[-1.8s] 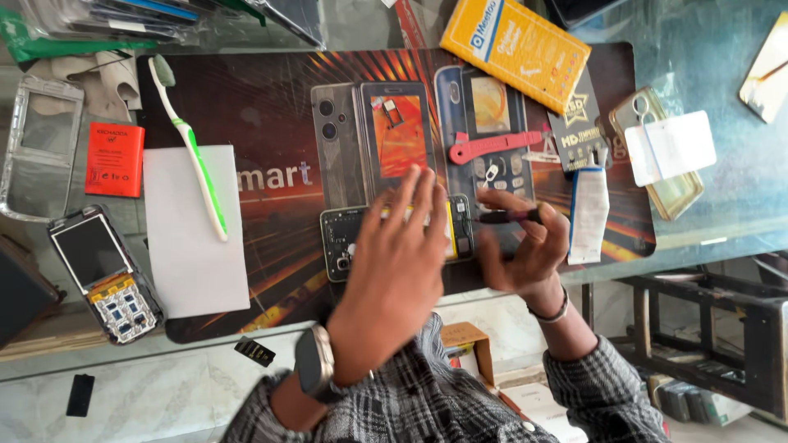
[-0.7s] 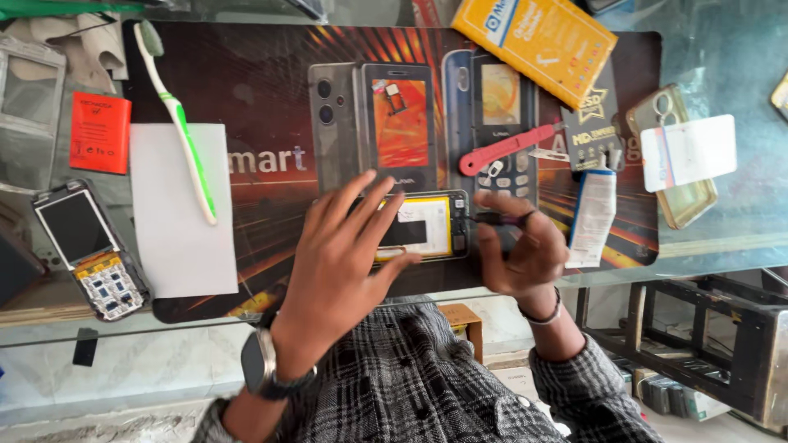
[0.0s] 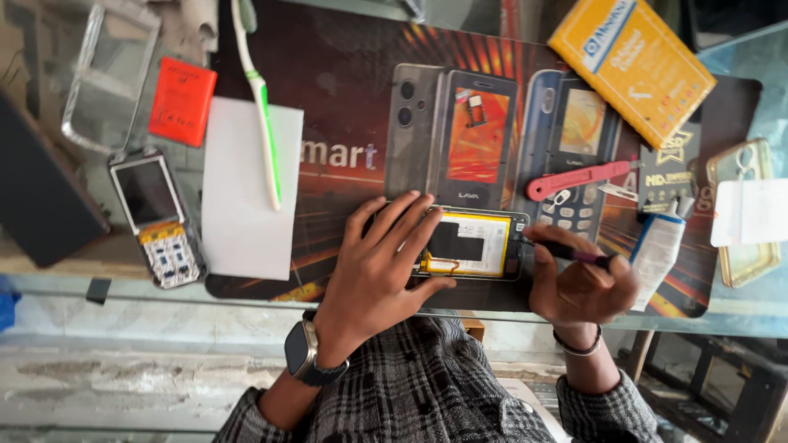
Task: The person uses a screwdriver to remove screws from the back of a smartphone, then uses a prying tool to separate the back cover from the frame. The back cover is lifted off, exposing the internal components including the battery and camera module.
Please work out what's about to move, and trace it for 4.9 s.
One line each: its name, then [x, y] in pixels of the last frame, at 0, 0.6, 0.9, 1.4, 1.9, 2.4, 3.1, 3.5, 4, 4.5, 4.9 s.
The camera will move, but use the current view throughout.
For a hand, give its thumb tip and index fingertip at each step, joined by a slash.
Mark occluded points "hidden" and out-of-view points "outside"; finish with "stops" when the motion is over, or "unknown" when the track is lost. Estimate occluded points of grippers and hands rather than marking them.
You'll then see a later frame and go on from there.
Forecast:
purple and black screwdriver: [573, 253] [570, 249] [588, 240] [594, 251] [590, 245] [562, 264] [590, 257] [591, 250] [605, 245] [601, 246] [590, 233]
opened smartphone with yellow-edged battery: [453, 241] [446, 257] [446, 257] [443, 246] [443, 244] [440, 245] [444, 252] [445, 250] [438, 258] [444, 258] [438, 249]
left hand: [452, 288]/[436, 209] [316, 226]/[301, 200] [284, 219]/[280, 192] [428, 285]/[395, 223] [426, 278]/[393, 218] [425, 278]/[389, 217] [426, 273]/[389, 213] [421, 265]/[401, 220] [391, 269]/[382, 238] [416, 292]/[424, 287] [412, 281]/[419, 276]
right hand: [537, 245]/[614, 260] [529, 258]/[609, 285] [539, 255]/[626, 274] [549, 256]/[639, 273] [544, 251]/[630, 265] [516, 268]/[585, 277] [532, 269]/[617, 293] [534, 265]/[626, 293] [539, 270]/[626, 284] [535, 269]/[602, 278] [537, 268]/[608, 282]

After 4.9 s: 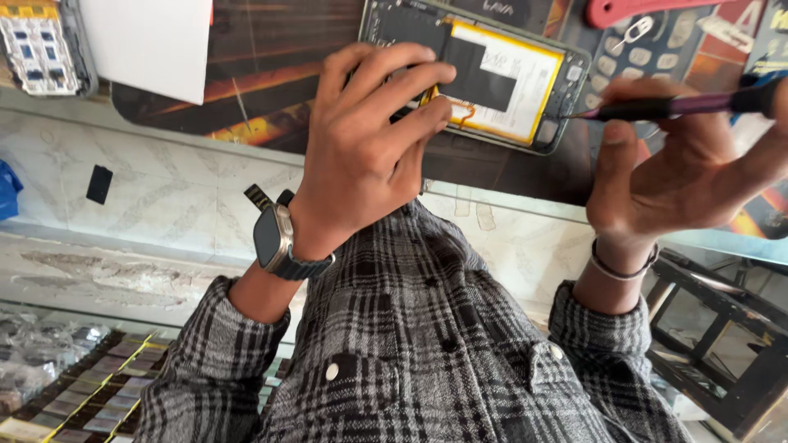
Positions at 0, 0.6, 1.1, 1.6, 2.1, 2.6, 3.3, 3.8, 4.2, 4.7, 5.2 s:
purple and black screwdriver: [680, 106] [659, 124] [635, 133] [697, 89] [637, 79] [675, 89] stops
opened smartphone with yellow-edged battery: [474, 74] [476, 71] [480, 75] [474, 83] [490, 84] [475, 48] [488, 65] [552, 59] stops
dark phone back cover: hidden hidden hidden hidden hidden hidden hidden hidden outside [673, 202] [622, 114]
blue and white T-7000 glue tube: [757, 89] [757, 89] [757, 89] [757, 89] [757, 89] [757, 89] [757, 89] [757, 89] [757, 89] [757, 89] outside
left hand: [430, 119]/[442, 111] [443, 117]/[449, 105] [460, 107]/[431, 21] [457, 116]/outside [476, 127]/outside [456, 112]/[420, 22] [417, 94]/[413, 76] [489, 117]/[496, 88] outside [715, 131]/[726, 183] [547, 24]/[709, 74]
right hand: [613, 119]/[758, 110] [609, 121]/[769, 106] [602, 116]/[744, 103] [648, 120]/outside [605, 131]/[641, 62] [478, 148]/[559, 3] unknown

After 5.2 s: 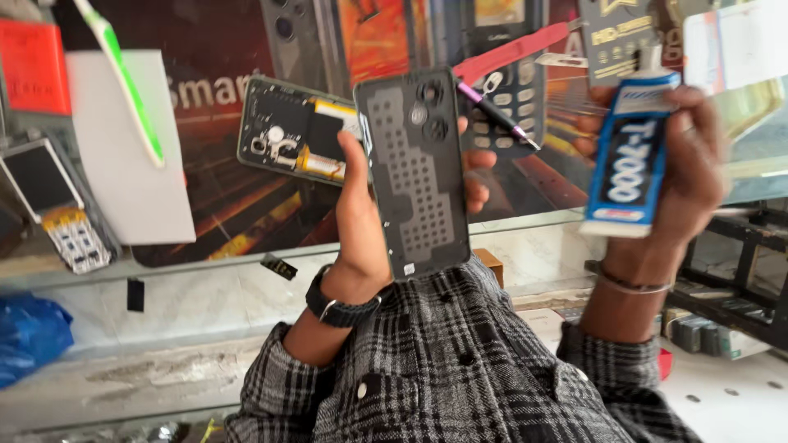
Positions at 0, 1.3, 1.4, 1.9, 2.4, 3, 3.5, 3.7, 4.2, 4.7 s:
dark phone back cover: [412, 172] [270, 192] [272, 190] [286, 185] [269, 182] [274, 177] [291, 183] [290, 184] [302, 188] [305, 188]
blue and white T-7000 glue tube: [630, 154] [589, 133] stops
left hand: [334, 136]/[459, 128] [201, 211]/[286, 158] [205, 211]/[287, 158] [210, 204]/[289, 160] [193, 199]/[271, 156] [192, 187]/[277, 151] [203, 191]/[269, 164] [206, 195]/[267, 171] [232, 193]/[284, 180] [239, 189]/[282, 181]
right hand: [682, 113]/[660, 96] [343, 271]/[320, 263] [345, 279]/[323, 266] [353, 248]/[344, 239] [418, 173]/[423, 160] [389, 203]/[367, 200] [434, 191]/[424, 182] [425, 204]/[420, 195] [412, 197]/[411, 184] [412, 195]/[417, 183]

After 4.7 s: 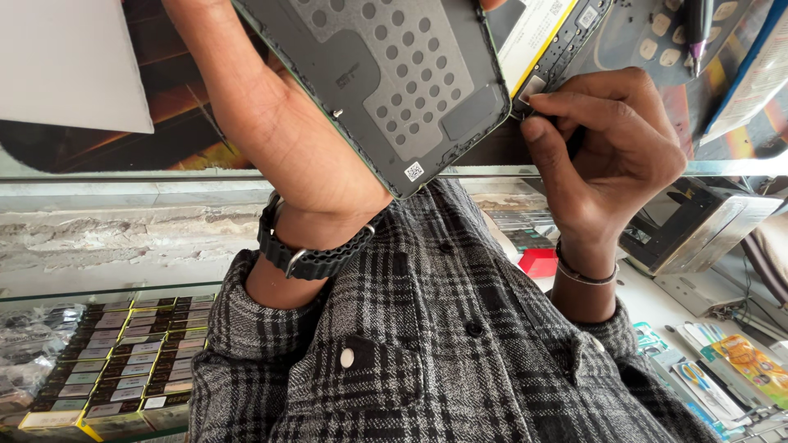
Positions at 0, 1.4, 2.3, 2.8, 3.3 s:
dark phone back cover: [376, 55] [379, 59] [343, 34] hidden hidden
left hand: [239, 18]/[331, 26] [227, 28]/outside outside unknown
right hand: [528, 111]/[547, 94] [551, 102]/[557, 91] [552, 116]/[588, 94] [570, 129]/[621, 83] [557, 126]/[656, 61]

